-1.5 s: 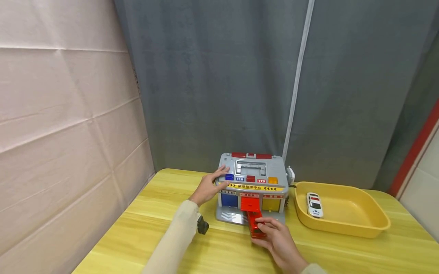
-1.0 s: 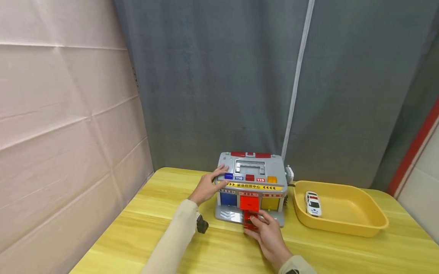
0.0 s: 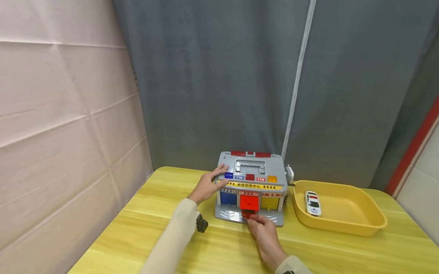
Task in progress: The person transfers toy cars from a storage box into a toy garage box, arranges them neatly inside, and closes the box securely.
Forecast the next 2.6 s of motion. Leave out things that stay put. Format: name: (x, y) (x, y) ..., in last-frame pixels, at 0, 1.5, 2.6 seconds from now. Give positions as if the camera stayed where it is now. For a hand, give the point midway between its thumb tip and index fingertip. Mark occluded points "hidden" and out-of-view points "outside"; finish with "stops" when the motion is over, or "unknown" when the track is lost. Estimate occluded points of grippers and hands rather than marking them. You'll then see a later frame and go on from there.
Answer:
right hand: (248, 221) (241, 238) (250, 193)

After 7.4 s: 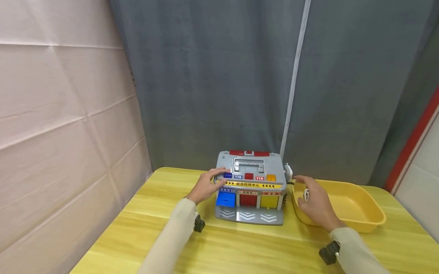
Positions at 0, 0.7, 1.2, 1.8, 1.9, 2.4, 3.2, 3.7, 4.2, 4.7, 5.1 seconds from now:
white toy police car: (306, 196) (306, 196) (309, 198) (309, 196) (309, 196) (308, 196) (307, 195) (309, 190) (312, 195) (311, 201) (304, 207)
right hand: (299, 189) (316, 196) (314, 198) (315, 203) (315, 203) (312, 197) (306, 195) (308, 192) (312, 197) (313, 203) (307, 212)

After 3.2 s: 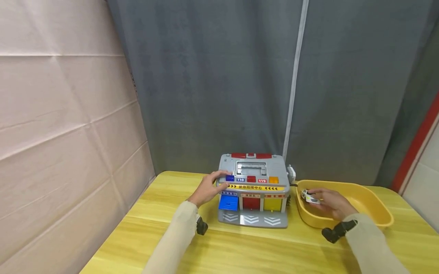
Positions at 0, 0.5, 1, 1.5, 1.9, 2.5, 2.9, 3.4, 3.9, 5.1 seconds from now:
white toy police car: (311, 197) (313, 192) (315, 197) (315, 203) (308, 209) (298, 216) (287, 220) (276, 220) (267, 220) (248, 223)
right hand: (310, 196) (313, 193) (317, 199) (317, 205) (312, 214) (302, 223) (291, 227) (280, 229) (270, 228) (251, 231)

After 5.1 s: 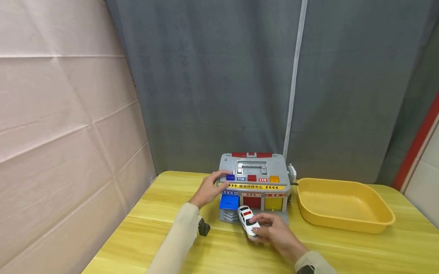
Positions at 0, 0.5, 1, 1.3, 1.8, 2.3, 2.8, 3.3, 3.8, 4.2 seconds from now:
white toy police car: (248, 221) (239, 222) (233, 219) (232, 217) (230, 214) hidden hidden hidden hidden hidden
right hand: (252, 230) (238, 230) (230, 223) (229, 218) (231, 216) (232, 214) (233, 214) (237, 220) (237, 205) (238, 197)

